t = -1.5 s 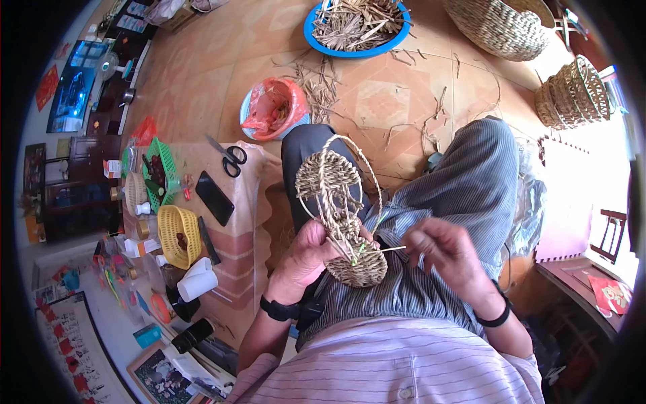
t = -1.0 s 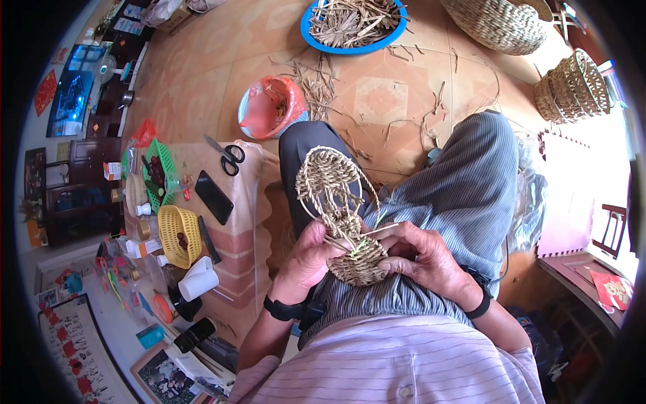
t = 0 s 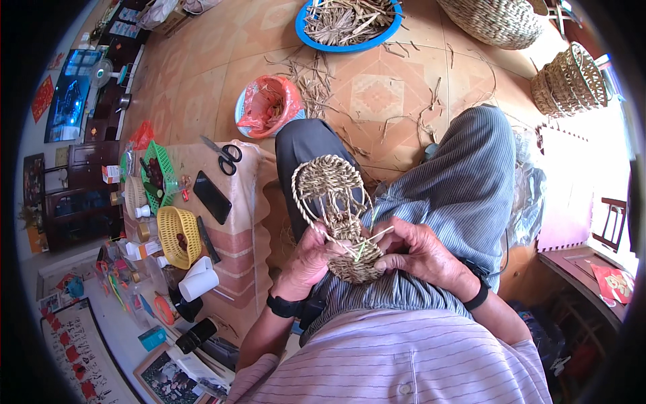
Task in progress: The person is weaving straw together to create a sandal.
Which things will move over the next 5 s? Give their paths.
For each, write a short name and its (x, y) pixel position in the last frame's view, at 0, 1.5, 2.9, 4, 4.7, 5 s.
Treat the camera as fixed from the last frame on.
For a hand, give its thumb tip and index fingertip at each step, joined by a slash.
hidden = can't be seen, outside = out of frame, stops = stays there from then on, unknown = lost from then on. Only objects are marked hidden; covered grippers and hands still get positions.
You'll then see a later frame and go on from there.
woven straw sandal: (341, 219) (326, 231) (320, 218) (327, 219) (340, 213) (357, 214)
green plastic weaving needle: (364, 240) (356, 215) (362, 219) (369, 177) (383, 156) (348, 157)
twisted straw cord: (296, 187) (275, 199) (348, 151) (302, 250) (315, 249) (314, 266)
left hand: (348, 246)/(355, 223) (357, 248)/(357, 231) (337, 240)/(334, 216) (348, 248)/(344, 222) (358, 246)/(358, 217) (363, 254)/(381, 226)
right hand: (378, 266)/(375, 251) (379, 242)/(376, 239) (382, 192)/(363, 209) (394, 181)/(376, 200) (398, 183)/(393, 204) (376, 194)/(361, 198)

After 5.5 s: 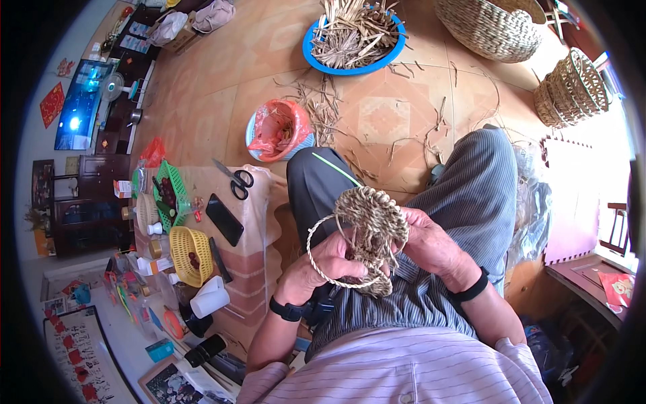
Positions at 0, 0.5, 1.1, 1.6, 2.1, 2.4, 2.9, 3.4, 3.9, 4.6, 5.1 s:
woven straw sandal: (371, 234) (353, 226) (356, 237) (347, 230) (350, 231) (353, 234) (357, 237) (321, 233) (339, 234) (355, 230) (358, 225)
green plastic weaving needle: (338, 170) (355, 158) (360, 162) (378, 156) (381, 169) (342, 168) (388, 165) (537, 110) (547, 105) (526, 70) (511, 131)
twisted straw cord: (315, 265) (312, 240) (348, 230) (378, 221) (404, 209) (339, 237) (367, 239) (444, 226) (458, 214) (466, 190) (468, 192)
left hand: (369, 276)/(391, 245) (323, 232)/(331, 199) (349, 203)/(354, 170) (335, 190)/(337, 167) (330, 217)/(333, 193) (358, 255)/(363, 231) (371, 272)/(374, 260) (351, 267)/(348, 254) (364, 262)/(363, 249) (378, 256)/(383, 246) (378, 242)/(381, 234)
right hand: (395, 218)/(375, 228) (385, 208)/(385, 229) (385, 208)/(375, 212) (395, 195)/(385, 214) (396, 207)/(393, 226) (380, 223)/(380, 241) (407, 200)/(403, 222) (542, 145)/(535, 154) (549, 128)/(543, 135) (529, 79)/(524, 87) (554, 69)/(548, 72)

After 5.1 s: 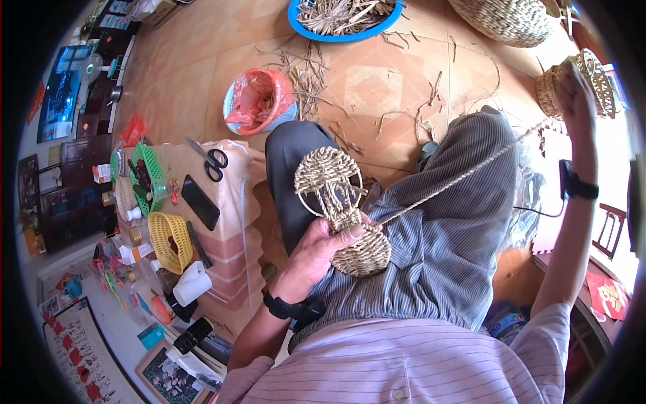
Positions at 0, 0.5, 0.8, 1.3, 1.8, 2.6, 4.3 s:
woven straw sandal: (341, 211) (351, 214) (353, 217) (362, 219) (377, 203) (394, 224) (342, 219)
green plastic weaving needle: (518, 121) (465, 211) (424, 261) (406, 265) (398, 249) (394, 147) (515, 30)
twisted straw cord: (462, 176) (460, 207) (471, 205) (479, 203) (495, 199) (422, 283) (445, 180)
left hand: (362, 232)/(366, 221) (364, 253)/(371, 216) (368, 262)/(375, 222) (370, 267)/(384, 231) (383, 258)/(388, 233) (380, 264)/(390, 242) (353, 284)/(363, 244)
right hand: (570, 65)/(563, 67) (501, 252)/(506, 262) (455, 288)/(468, 293) (430, 294)/(445, 298) (401, 263)/(417, 265) (395, 158)/(384, 172) (519, 52)/(514, 62)

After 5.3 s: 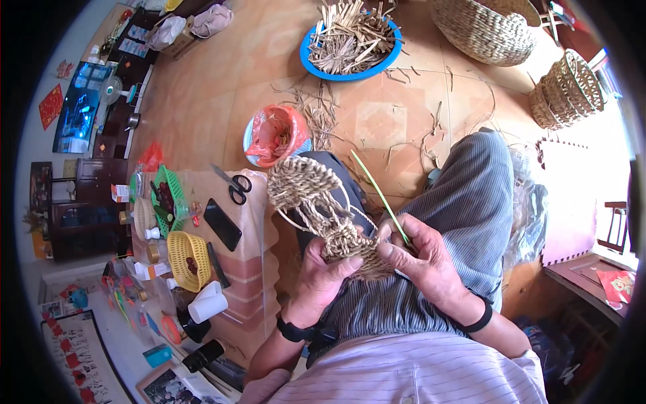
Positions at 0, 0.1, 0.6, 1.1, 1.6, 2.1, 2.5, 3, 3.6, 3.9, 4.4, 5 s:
woven straw sandal: (328, 219) (325, 220) (338, 222) (342, 219) (342, 231) (354, 241) (361, 241) (379, 233) (366, 230) (371, 236) stops
green plastic weaving needle: (380, 196) (379, 196) (391, 193) (397, 196) (384, 209) (341, 180) (347, 175) (359, 174) (394, 165) (407, 246) (408, 248) (410, 251)
twisted straw cord: (384, 220) (382, 220) hidden hidden hidden hidden (369, 187) (388, 193) (408, 199) (431, 194) (429, 192) (432, 198)
left hand: (359, 265)/(352, 230) (359, 264)/(350, 229) (370, 265)/(363, 235) (365, 262)/(360, 235) (363, 270)/(363, 248) (369, 282)/(371, 256) (369, 278)/(374, 260) (380, 276)/(382, 256) (370, 273)/(370, 242) (370, 278)/(371, 246) stops
right hand: (381, 247)/(381, 245) (380, 246)/(380, 245) (390, 250)/(388, 243) (392, 246)/(387, 242) (381, 259)/(385, 252) (366, 236)/(351, 228) (356, 230)/(353, 214) (371, 225)/(366, 212) (419, 195)/(419, 191) (436, 236)/(426, 230) (436, 238)/(428, 230) (435, 248)/(426, 243)

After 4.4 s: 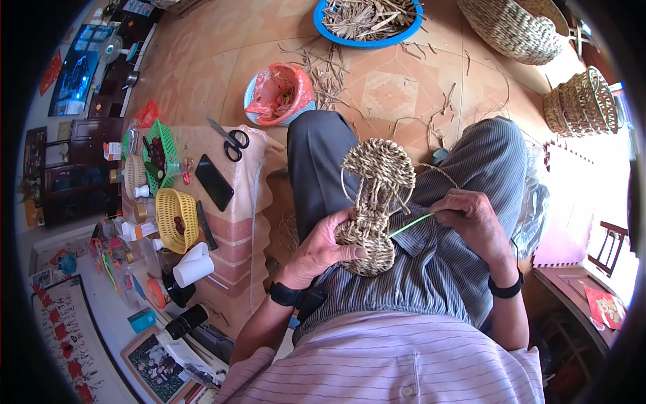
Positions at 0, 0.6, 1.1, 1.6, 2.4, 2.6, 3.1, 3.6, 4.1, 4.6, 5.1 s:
woven straw sandal: (372, 206) (374, 206) (375, 205) (379, 202) (393, 202) (400, 204) (397, 198) (377, 160) (285, 113) (321, 134) (349, 143)
green plastic weaving needle: (411, 224) (411, 228) (405, 230) (371, 239) (359, 238) (302, 287) (369, 193) (454, 153) (586, 205) (406, 200) (368, 228)
twisted straw cord: (439, 170) (441, 176) (439, 181) (426, 190) (389, 230) (379, 240) (354, 265) (311, 129) (415, 190) (437, 145) (439, 163)
left hand: (368, 253)/(372, 215) (367, 255)/(373, 213) (371, 253)/(376, 215) (377, 247)/(379, 210) (378, 251)/(386, 224) (378, 242)/(384, 219) (380, 244)/(384, 227) (368, 202)/(359, 185) (294, 153)/(281, 133) (336, 185)/(322, 153) (351, 196)/(327, 170)
right hand: (440, 219)/(434, 209) (437, 228)/(429, 222) (428, 227)/(422, 222) (411, 230)/(417, 219) (384, 253)/(382, 243) (359, 275)/(360, 268) (361, 256)/(365, 245) (410, 198)/(397, 221) (554, 231)/(547, 236) (425, 253)/(442, 265) (392, 257)/(415, 273)

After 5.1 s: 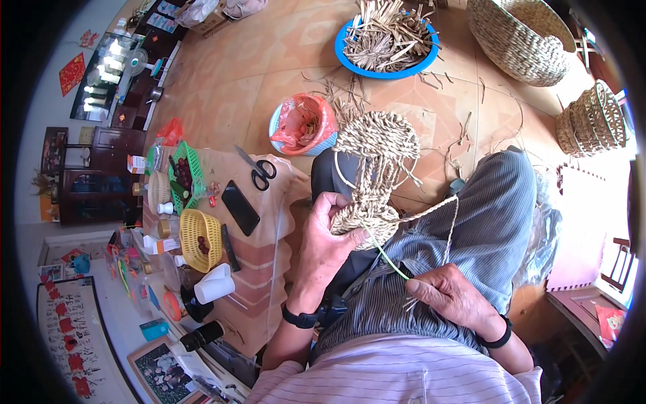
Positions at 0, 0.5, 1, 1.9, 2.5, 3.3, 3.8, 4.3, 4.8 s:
woven straw sandal: (372, 180) (383, 184) (398, 197) (406, 210) (409, 214) (411, 209) (411, 206) (403, 199) (397, 193)
green plastic weaving needle: (388, 259) (396, 259) (403, 244) (415, 229) (411, 230) (409, 232) (407, 233) (395, 235) (389, 236)
twisted straw cord: (454, 199) (461, 199) (459, 204) (464, 195) (466, 202) (472, 199) (476, 195) (478, 192) (480, 188)
left hand: (373, 229)/(351, 204) (380, 231)/(361, 210) (389, 234)/(372, 212) (390, 235)/(378, 215) (390, 234)/(383, 219) (385, 231)/(382, 211) (385, 232)/(379, 209) (379, 232)/(370, 208) (373, 229)/(368, 209)
right hand: (408, 286)/(429, 301) (412, 283)/(434, 302) (428, 269)/(451, 298) (444, 238)/(459, 253) (438, 240)/(455, 253) (436, 239)/(451, 254) (433, 241)/(453, 260) (419, 260)/(437, 269) (411, 271)/(424, 273)

